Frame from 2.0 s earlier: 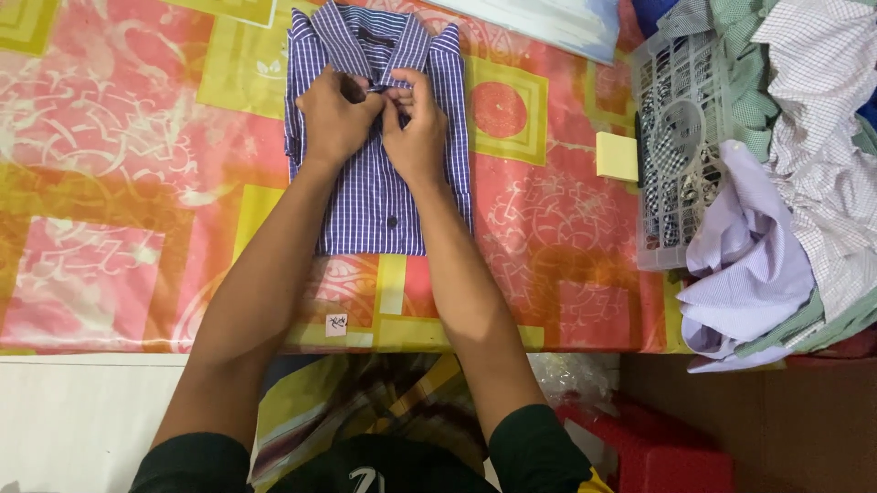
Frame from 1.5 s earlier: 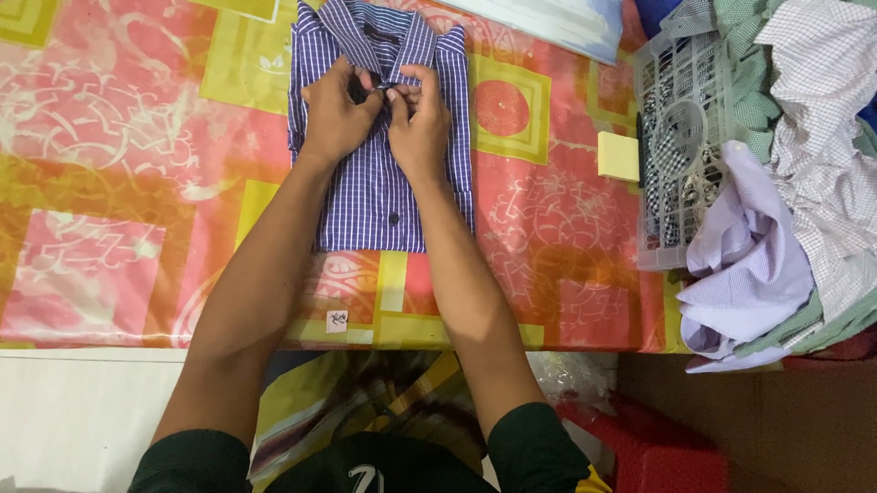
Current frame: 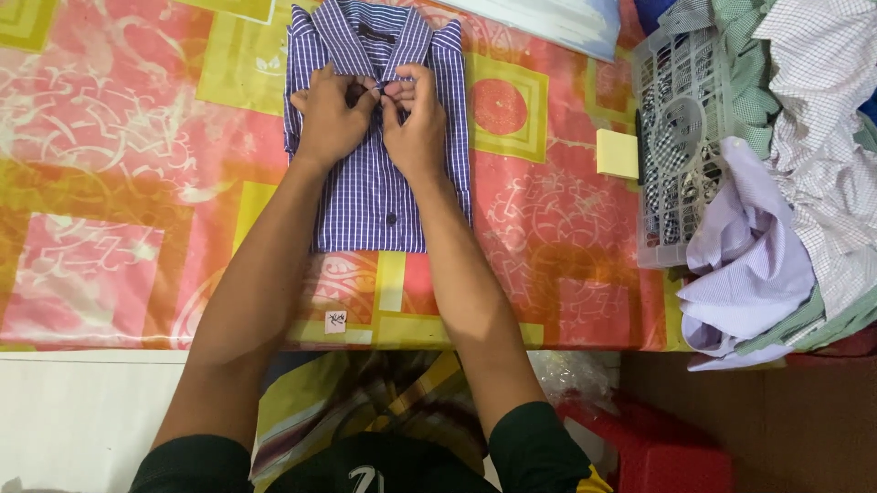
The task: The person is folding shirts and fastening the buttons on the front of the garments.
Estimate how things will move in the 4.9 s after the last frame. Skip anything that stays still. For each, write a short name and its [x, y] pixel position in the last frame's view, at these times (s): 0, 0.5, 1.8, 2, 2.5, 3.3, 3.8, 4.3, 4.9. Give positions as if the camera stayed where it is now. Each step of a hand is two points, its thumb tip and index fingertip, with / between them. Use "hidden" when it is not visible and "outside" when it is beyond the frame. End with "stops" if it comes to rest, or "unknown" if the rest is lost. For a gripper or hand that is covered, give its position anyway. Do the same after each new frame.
left hand: [372, 89]/[373, 89] [369, 95]/[375, 92] [375, 100]/[375, 100] [377, 101]/[374, 100] [381, 97]/[375, 98] [378, 94]/[380, 95] [378, 94]/[373, 101] [374, 89]/[378, 85] [352, 95]/[335, 62]

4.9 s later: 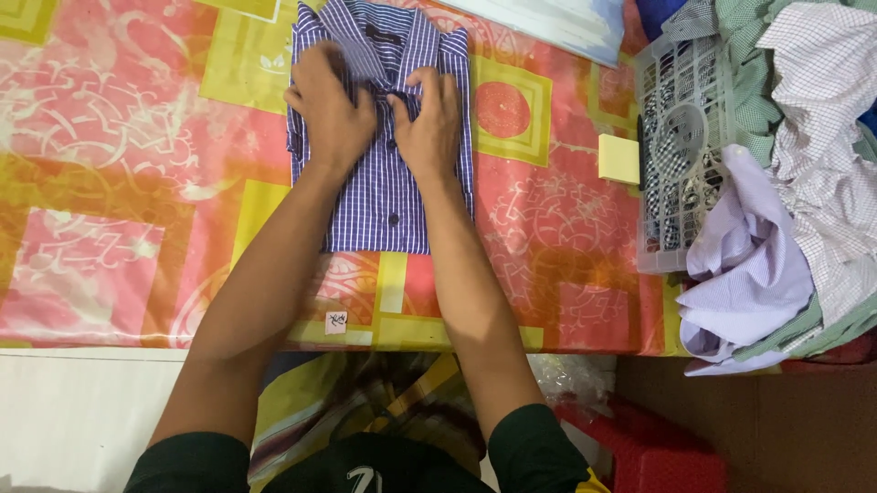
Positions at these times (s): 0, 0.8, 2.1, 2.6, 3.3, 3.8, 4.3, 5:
left hand: [356, 93]/[340, 60] [382, 97]/[386, 71] [374, 83]/[376, 57] [382, 90]/[389, 80] [327, 71]/[308, 51] [313, 72]/[297, 79] [302, 72]/[295, 72] [299, 100]/[311, 86]
right hand: [391, 95]/[410, 84] [398, 92]/[412, 76] [395, 90]/[424, 89] [395, 95]/[403, 89] [447, 87]/[458, 70] [466, 97]/[461, 106] [468, 97]/[462, 105] [456, 101]/[456, 111]

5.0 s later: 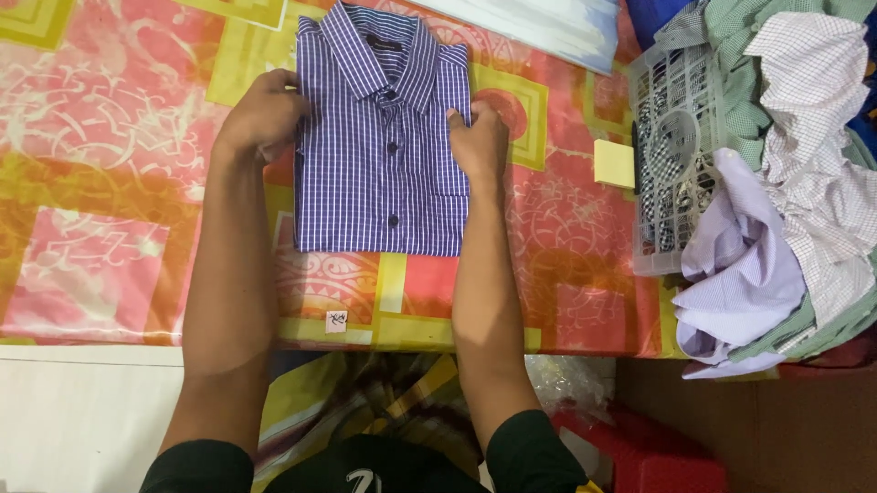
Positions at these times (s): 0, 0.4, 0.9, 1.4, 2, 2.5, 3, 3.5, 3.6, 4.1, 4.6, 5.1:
left hand: [301, 107]/[312, 94] [308, 111]/[315, 99] [325, 113]/[324, 99] [318, 80]/[296, 31] [383, 100]/[329, 50] [382, 101]/[332, 50] [394, 110]/[334, 50] [373, 95]/[327, 49] [373, 95]/[327, 49] [381, 97]/[355, 44] [401, 111]/[377, 54] [400, 103]/[338, 46]
right hand: [453, 110]/[453, 119] [453, 109]/[453, 119] [452, 111]/[453, 119] [447, 106]/[469, 87] [394, 103]/[433, 74] [392, 105]/[420, 64] [398, 104]/[424, 66] [386, 113]/[425, 66] [386, 114]/[426, 66] [386, 112]/[420, 61] [384, 108]/[410, 67] [383, 106]/[430, 72]

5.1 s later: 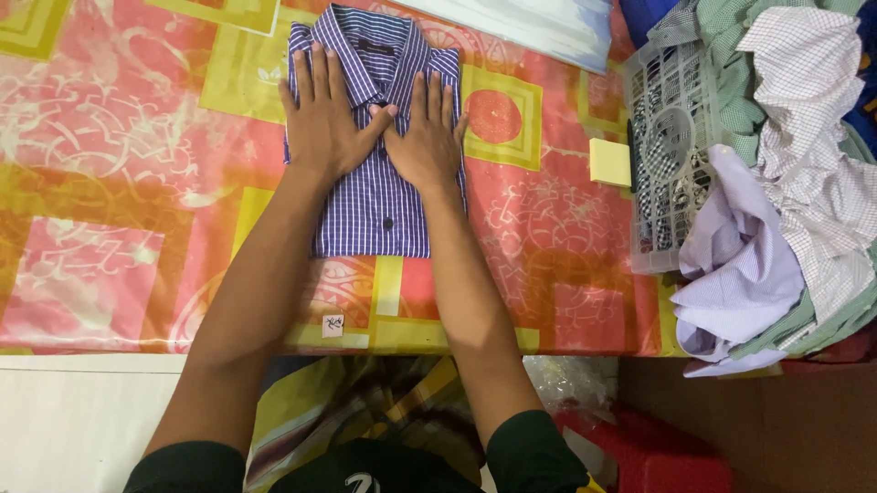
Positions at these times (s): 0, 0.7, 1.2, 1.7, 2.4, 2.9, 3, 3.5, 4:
purple striped shirt: [377, 147] [378, 147] [377, 140] [377, 147] [247, 166] [142, 64] [120, 14] outside outside
left hand: [392, 105]/[329, 49] [390, 105]/[330, 52] [368, 231]/[337, 172] [325, 254]/[291, 226] [231, 308]/[210, 282] [118, 253]/[75, 233] [104, 251]/[61, 231] [66, 239]/[47, 225] [106, 229]/[81, 214]
right hand: [376, 108]/[423, 73] [388, 112]/[420, 76] [400, 213]/[421, 166] [431, 271]/[456, 236] [319, 238]/[315, 179] [158, 167]/[113, 127] [146, 111]/[98, 68] outside [178, 73]/[167, 29]

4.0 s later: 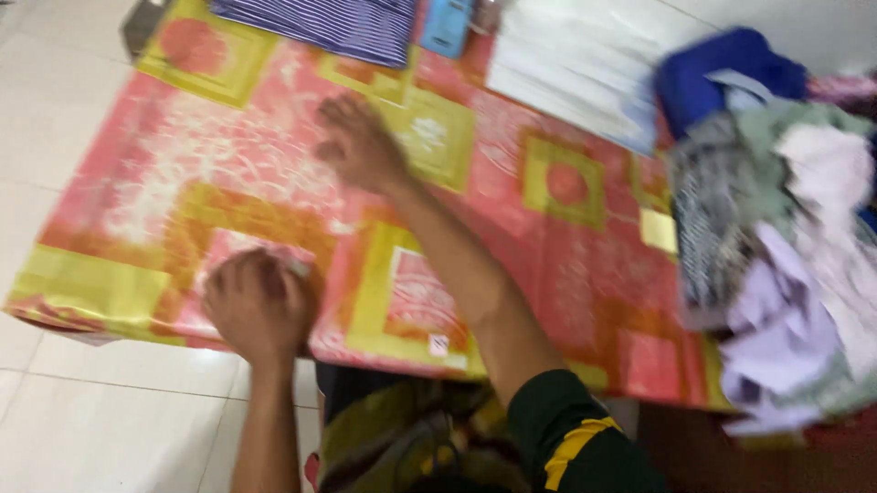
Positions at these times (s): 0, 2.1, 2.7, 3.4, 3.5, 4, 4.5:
white checked shirt: [833, 240] hidden [549, 339] [518, 366] [463, 350] [466, 364] [474, 358]
left hand: [282, 270]/[268, 258] [307, 297]/[293, 286] [415, 323]/[410, 328] unknown

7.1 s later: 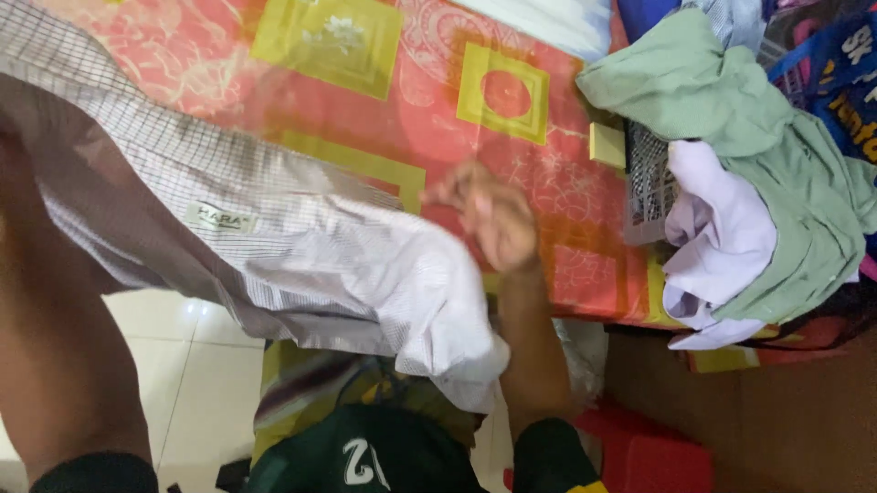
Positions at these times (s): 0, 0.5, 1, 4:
white checked shirt: hidden hidden [310, 204] [355, 229]
right hand: [464, 192]/[447, 208] [347, 272]/[336, 239] [480, 158]/[479, 152] [589, 211]/[595, 215]

